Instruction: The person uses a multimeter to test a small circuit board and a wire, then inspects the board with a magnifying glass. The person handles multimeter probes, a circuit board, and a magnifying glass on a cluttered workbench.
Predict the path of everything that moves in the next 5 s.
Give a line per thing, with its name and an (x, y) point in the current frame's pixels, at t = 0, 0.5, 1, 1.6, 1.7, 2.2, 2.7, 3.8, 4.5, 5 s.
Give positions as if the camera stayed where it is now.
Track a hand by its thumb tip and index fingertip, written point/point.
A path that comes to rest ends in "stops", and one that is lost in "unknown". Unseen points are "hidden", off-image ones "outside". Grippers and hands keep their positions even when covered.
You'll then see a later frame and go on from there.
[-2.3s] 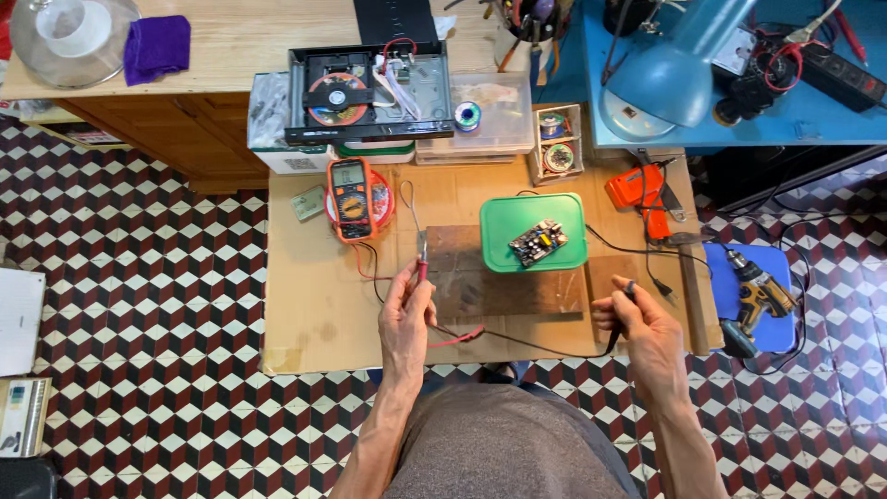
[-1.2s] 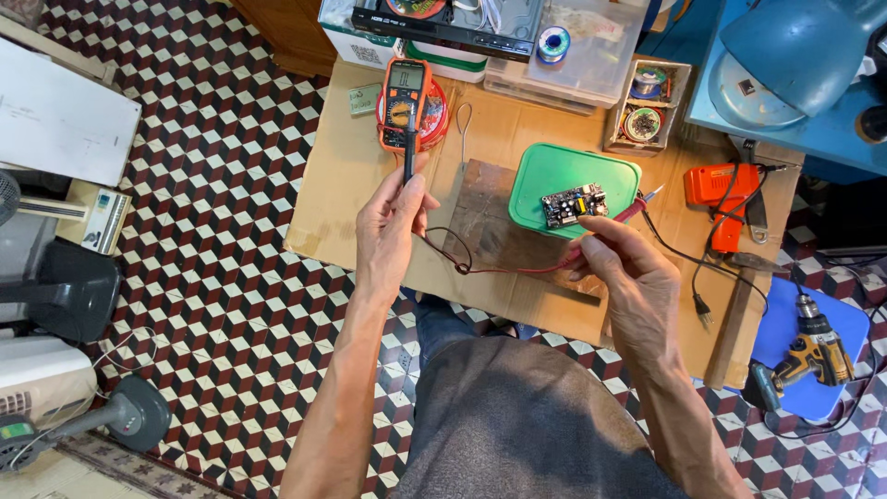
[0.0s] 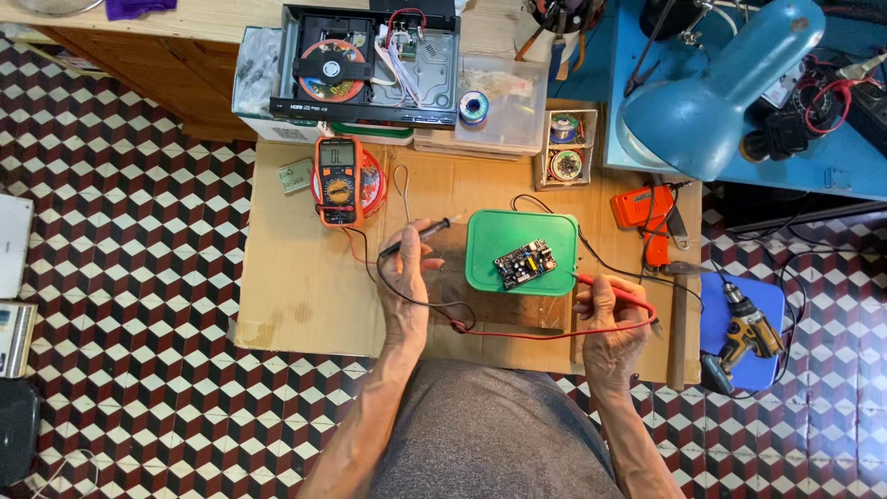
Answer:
red multimeter probe: (607, 288) (594, 255) (590, 276) (569, 332) (564, 337) (563, 330) (569, 331) (574, 327) (675, 325) (672, 296)
black multimeter probe: (420, 236) (468, 291) (483, 272) (372, 294) (378, 292) (397, 281) (406, 279) (407, 286) (364, 264) (493, 246)
small black circuit board: (524, 263) (524, 263) (525, 260) (559, 247) stops
left hand: (406, 232)/(426, 227) (435, 276)/(465, 287) (462, 246)/(487, 266) (383, 288)/(382, 302) (390, 282)/(386, 285) (409, 272)/(405, 275) (420, 271)/(417, 275) (420, 279)/(413, 288) (381, 251)/(379, 217) (454, 231)/(495, 224)
right hand: (602, 283)/(598, 281) (579, 246)/(575, 232) (578, 271)/(575, 255) (568, 331)/(569, 312) (556, 339)/(566, 324) (549, 328)/(566, 322) (558, 325)/(577, 322) (564, 326)/(577, 315) (663, 327)/(674, 304) (658, 288)/(659, 276)

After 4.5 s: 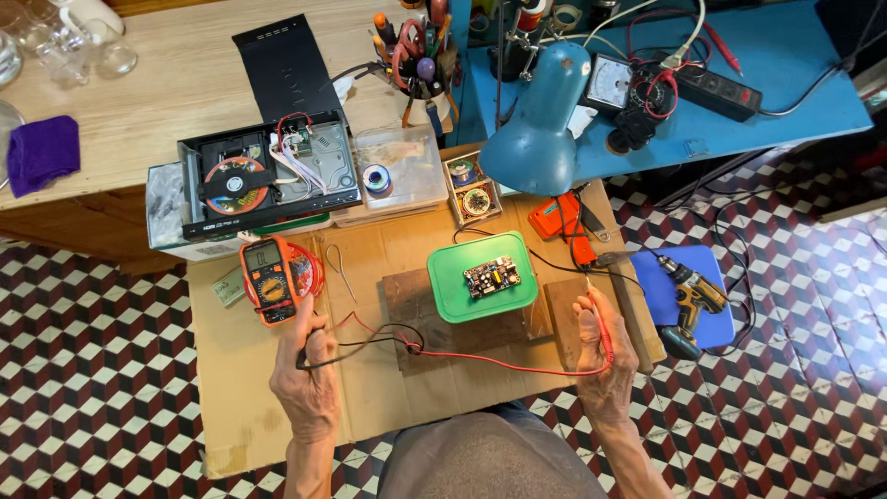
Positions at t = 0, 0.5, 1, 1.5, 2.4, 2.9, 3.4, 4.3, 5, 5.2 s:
red multimeter probe: (597, 310) (584, 287) (543, 257) (536, 261) (546, 255) (546, 258) (545, 259) (550, 254) stops
black multimeter probe: (304, 348) (417, 293) (438, 307) (434, 293) (467, 271) (472, 268) (474, 267) (478, 261) (471, 264) (470, 262)
left hand: (315, 331)/(308, 300) (376, 293)/(416, 272) (442, 297)/(446, 286) (433, 283)/(438, 272) (484, 262)/(482, 262) (489, 260)/(488, 259) (489, 260)/(488, 257) (489, 264)/(494, 252) (485, 262)/(487, 254) (484, 258)/(484, 253)
right hand: (587, 316)/(592, 292) (569, 284)/(569, 272) (533, 255)/(528, 241) (524, 256)/(517, 246) (530, 252)/(529, 251) (530, 255)/(531, 252) (529, 256)/(528, 256) (531, 250)/(534, 248) (526, 250)/(526, 249) (525, 248)/(525, 248)

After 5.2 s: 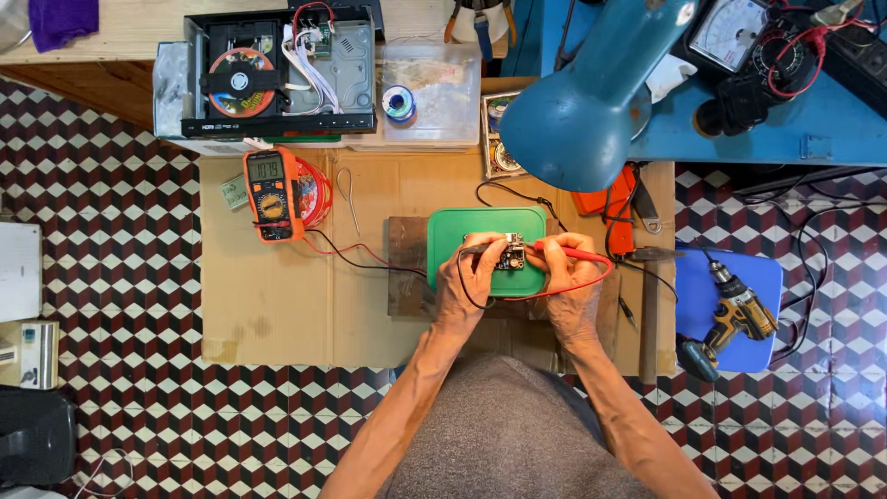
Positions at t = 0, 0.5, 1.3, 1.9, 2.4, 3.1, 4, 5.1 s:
red multimeter probe: (572, 252) (570, 253) (550, 298) (549, 309) (499, 357) hidden hidden hidden
black multimeter probe: (478, 248) (454, 249) (424, 289) (422, 284) (381, 295) (397, 248) stops
small black circuit board: (502, 252) (502, 252) (502, 252) (502, 252) (502, 252) (494, 254) (537, 205) (538, 205)
left hand: (496, 247)/(499, 240) (474, 236)/(484, 234) (427, 289)/(428, 273) (418, 289)/(431, 279) (357, 308)/(369, 294) (481, 276)/(466, 240) (517, 187)/(524, 176) (519, 182)/(524, 169)
right hand: (550, 243)/(551, 241) (555, 244)/(556, 240) (532, 290)/(529, 274) (534, 300)/(531, 285) (479, 349)/(480, 335) (561, 308)/(563, 305) (585, 198)/(580, 187) (586, 200)/(582, 186)

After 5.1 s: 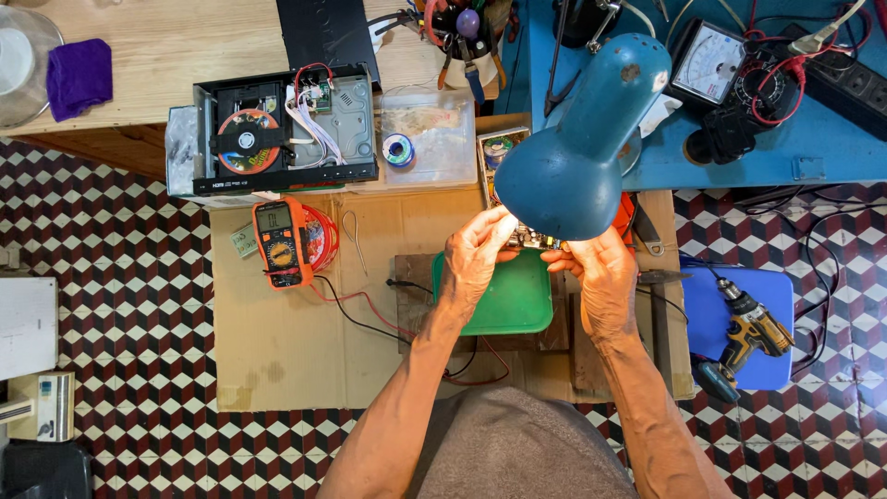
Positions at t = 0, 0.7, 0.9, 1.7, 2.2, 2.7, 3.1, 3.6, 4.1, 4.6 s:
small black circuit board: (529, 240) (538, 241) (536, 241) (479, 283) (485, 280) (485, 279) (480, 274) (490, 262) (504, 258) (504, 262)
magnifying glass with stand: hidden hidden hidden outside outside outside outside outside (625, 302) (557, 310)
left hand: (510, 221)/(514, 207) (512, 221)/(517, 208) (511, 224)/(511, 210) (459, 270)/(464, 264) (465, 265)/(465, 261) (466, 270)/(464, 265) (461, 264)/(460, 260) (472, 251)/(477, 243) (492, 246)/(500, 233) (488, 249)/(499, 231)
right hand: (574, 234)/(569, 221) (573, 239)/(569, 229) (568, 243)/(560, 239) (583, 289)/(562, 297) (664, 46)/(664, 30) outside outside outside (595, 358)/(589, 346) (549, 364)/(535, 358)

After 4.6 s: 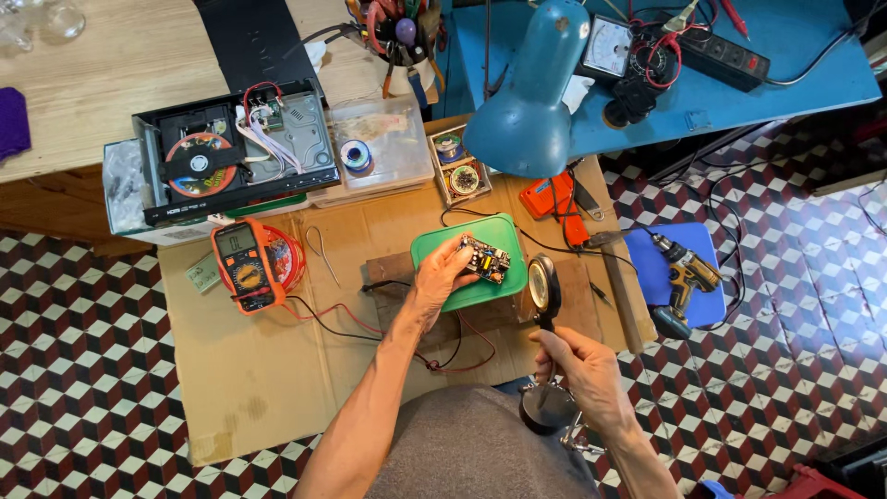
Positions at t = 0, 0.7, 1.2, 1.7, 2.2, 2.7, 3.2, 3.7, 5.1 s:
small black circuit board: (484, 259) (471, 258) (478, 267) (478, 272) (478, 272) (475, 266) (478, 252) (495, 245) (515, 224)
magnifying glass with stand: (543, 287) (512, 259) (539, 281) (501, 302) (545, 258) (535, 261) (540, 255) (482, 258) (494, 236)
left hand: (467, 249)/(471, 234) (468, 255)/(467, 236) (464, 263)/(447, 244) (499, 289)/(513, 290) (468, 280)/(441, 244) (455, 287)/(453, 247) (467, 276)/(451, 245) (484, 273)/(462, 238) (501, 250)/(481, 218)
right hand: (548, 336)/(531, 339) (538, 304)/(540, 297) (547, 322)/(534, 316) (525, 332)/(508, 333) (560, 303)/(559, 288) (550, 304)/(548, 290) (552, 299)/(545, 290) (499, 305)/(505, 274) (505, 284)/(515, 258)

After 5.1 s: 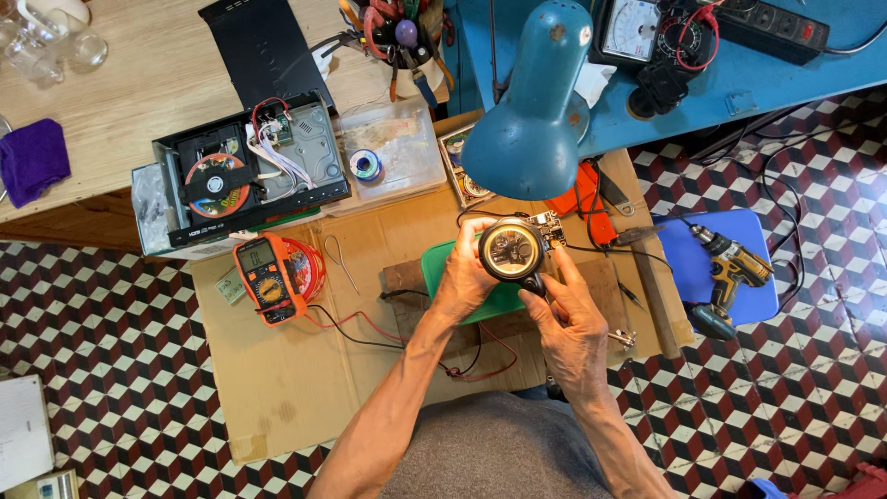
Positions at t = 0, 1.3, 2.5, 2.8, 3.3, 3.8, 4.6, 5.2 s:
small black circuit board: (534, 234) (536, 233) (506, 252) (502, 252) (507, 254) stops
left hand: (521, 259)/(500, 225) (525, 263)/(502, 226) (496, 264)/(494, 219) (487, 248)/(486, 222) stops

